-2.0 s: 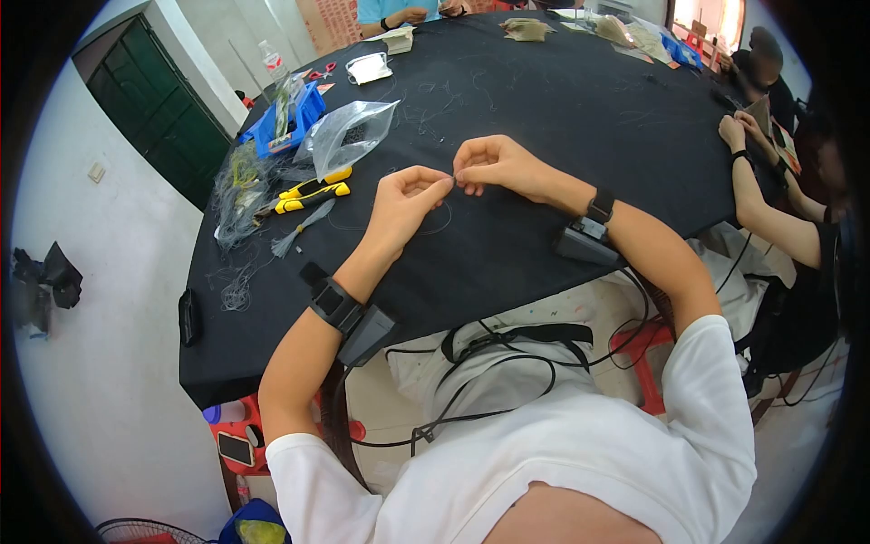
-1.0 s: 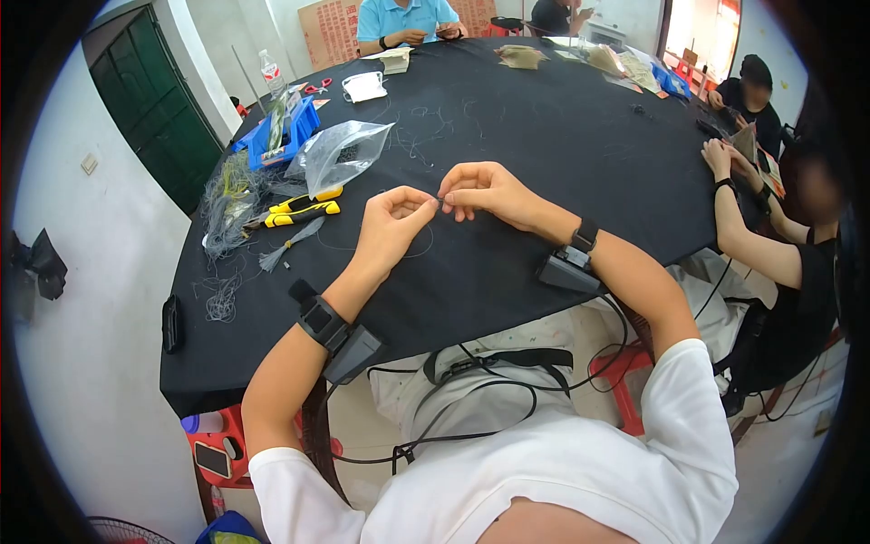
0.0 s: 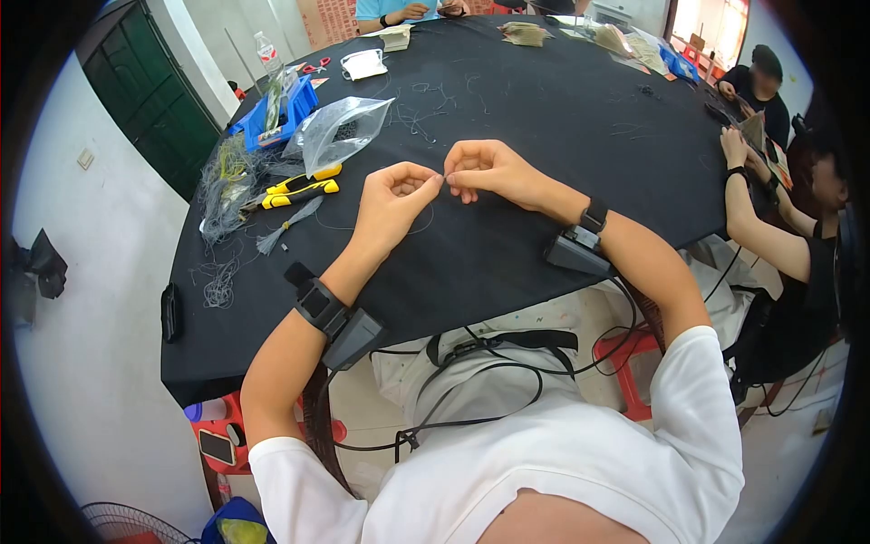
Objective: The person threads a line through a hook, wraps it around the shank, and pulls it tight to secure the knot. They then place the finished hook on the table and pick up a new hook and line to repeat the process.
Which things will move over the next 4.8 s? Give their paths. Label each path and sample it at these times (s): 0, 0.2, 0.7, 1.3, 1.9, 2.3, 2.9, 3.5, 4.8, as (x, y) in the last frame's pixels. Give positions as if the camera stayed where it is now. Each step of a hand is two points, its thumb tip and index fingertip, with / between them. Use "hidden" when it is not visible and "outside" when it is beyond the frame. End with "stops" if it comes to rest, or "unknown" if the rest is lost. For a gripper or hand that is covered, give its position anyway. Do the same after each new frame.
thin gray fishing line: (415, 231) (416, 229) (417, 210) (444, 202) (474, 167) (508, 193) (478, 226) stops
small metal fishing hook: (444, 178) (446, 176) (440, 175) (479, 222) (479, 240) (502, 230) stops
left hand: (438, 181)/(438, 182) (439, 179)/(438, 179) (432, 178)/(430, 176) (466, 222)/(466, 214) (464, 235)/(462, 234) (450, 191)/(415, 199) (461, 204)/(437, 204) (553, 190)/(558, 166) (552, 189)/(570, 169)
right hand: (452, 178)/(449, 178) (451, 177)/(448, 177) (450, 176)/(443, 177) (461, 143)/(432, 154) (505, 108)/(498, 101) (488, 140)/(478, 125) (473, 143)/(479, 105) (465, 124)/(425, 151) (471, 126)/(478, 160)

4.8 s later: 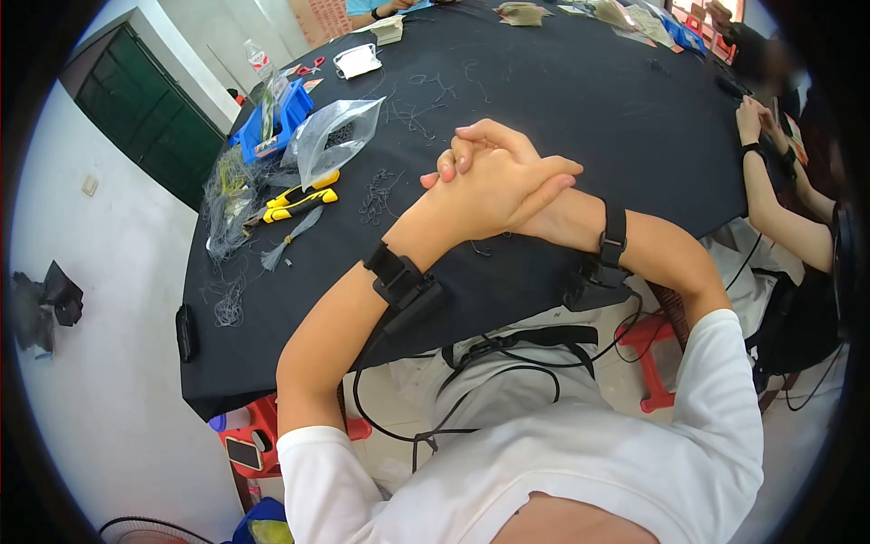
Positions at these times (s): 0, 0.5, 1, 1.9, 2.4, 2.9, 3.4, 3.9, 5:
thin gray fishing line: (474, 246) (474, 246) (474, 246) (474, 246) (474, 246) (472, 217) (456, 211) stops
small metal fishing hook: (506, 236) (506, 236) (506, 236) (506, 236) (506, 236) (503, 230) (487, 205) (476, 213) (444, 179)
left hand: (558, 187)/(577, 162) (533, 131)/(549, 147) (523, 135)/(539, 181) (511, 144)/(525, 133) (462, 237)/(472, 222) (466, 244)/(469, 233) (436, 181)/(440, 185) (435, 178)/(441, 183) (446, 179)/(449, 182)
right hand: (463, 123)/(472, 162) (463, 157)/(405, 143) (482, 135)/(461, 172) (447, 198)/(499, 238) (516, 221)/(506, 219) (515, 226)/(510, 223) (502, 208)/(495, 204) (486, 214)/(482, 209) (459, 178)/(455, 175)

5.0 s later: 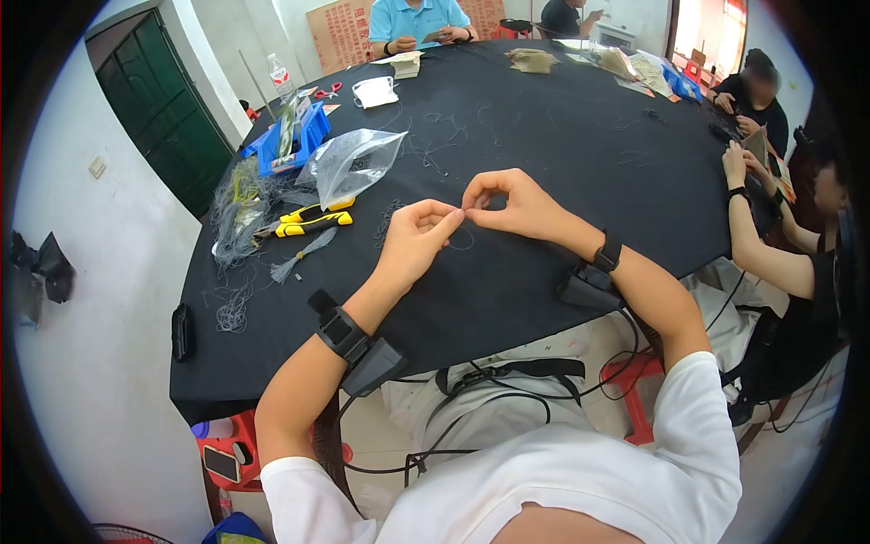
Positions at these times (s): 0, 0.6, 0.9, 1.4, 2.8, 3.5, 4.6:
thin gray fishing line: (472, 242) (458, 241) (460, 239) (461, 239) (458, 245) (460, 245) (453, 243)

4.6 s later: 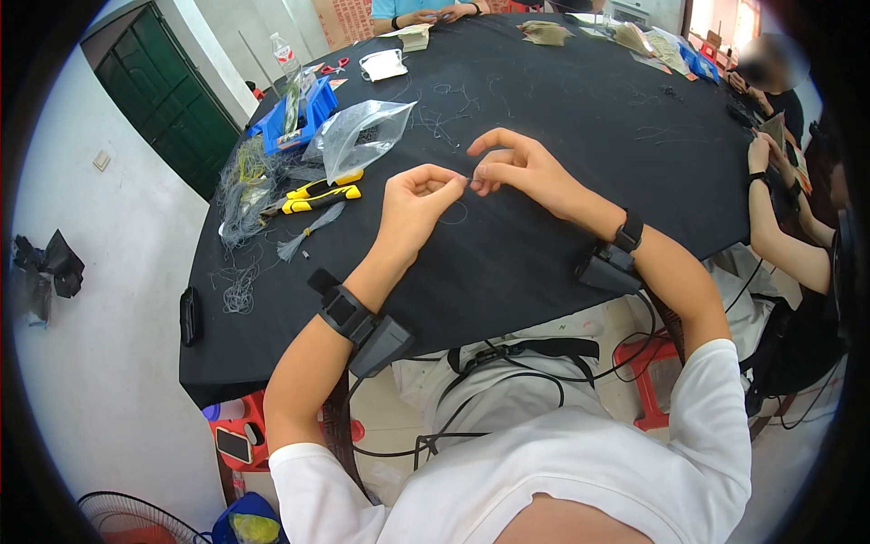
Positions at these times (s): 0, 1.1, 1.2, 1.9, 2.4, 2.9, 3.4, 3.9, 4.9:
thin gray fishing line: (465, 216) (513, 227) (509, 225) (515, 234) (496, 156) (511, 168) (501, 189) (502, 199) (503, 219)
small metal fishing hook: (469, 181) (536, 245) (528, 237) (533, 250) (496, 211) (488, 213) (480, 184) (482, 187) (473, 184)
left hand: (461, 180)/(462, 181) (505, 234)/(506, 230) (505, 238)/(507, 236) (508, 245)/(516, 239) (486, 208)/(485, 205) (476, 211)/(476, 207) (465, 184)/(466, 178) (470, 189)/(471, 181) (467, 183)/(466, 179)
right hand: (483, 168)/(477, 170) (479, 181)/(454, 210) (485, 159)/(459, 176) (477, 163)/(454, 185) (537, 99)/(517, 103) (544, 100)/(526, 105) (489, 170)/(479, 169) (492, 181)/(488, 177) (482, 188)/(472, 186)

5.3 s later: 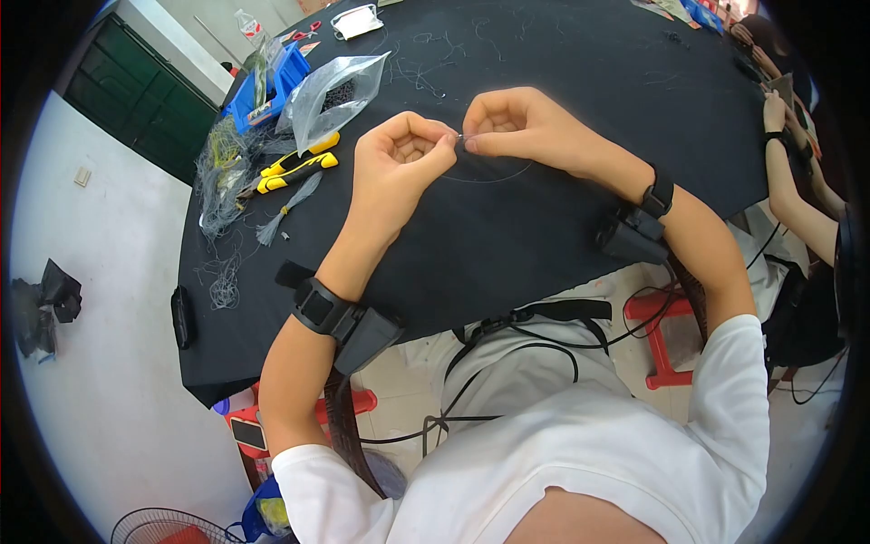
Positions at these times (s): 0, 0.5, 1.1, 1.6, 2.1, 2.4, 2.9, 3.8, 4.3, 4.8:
thin gray fishing line: (489, 181) (490, 178) (487, 172) (476, 167) (461, 163) (460, 161) (449, 157) (473, 154) (453, 158) (472, 151)
small metal fishing hook: (459, 139) (462, 141) (456, 139) (446, 132) (444, 143) (446, 142) (439, 138) (451, 143) (448, 140) (457, 147)
left hand: (454, 140)/(452, 134) (454, 144)/(453, 141) (451, 142)/(445, 140) (439, 136)/(439, 137) (435, 139)/(440, 139) (437, 140)/(442, 140) (430, 135)/(435, 134) (441, 143)/(445, 140) (438, 141)/(442, 138) (447, 147)/(451, 144)
right hand: (471, 148)/(471, 146) (471, 148)/(476, 148) (472, 135)/(473, 141) (467, 117)/(477, 125) (475, 135)/(479, 144) (470, 129)/(475, 141) (464, 143)/(471, 152) (466, 133)/(470, 136) (469, 155)/(474, 155) (467, 133)/(471, 136)

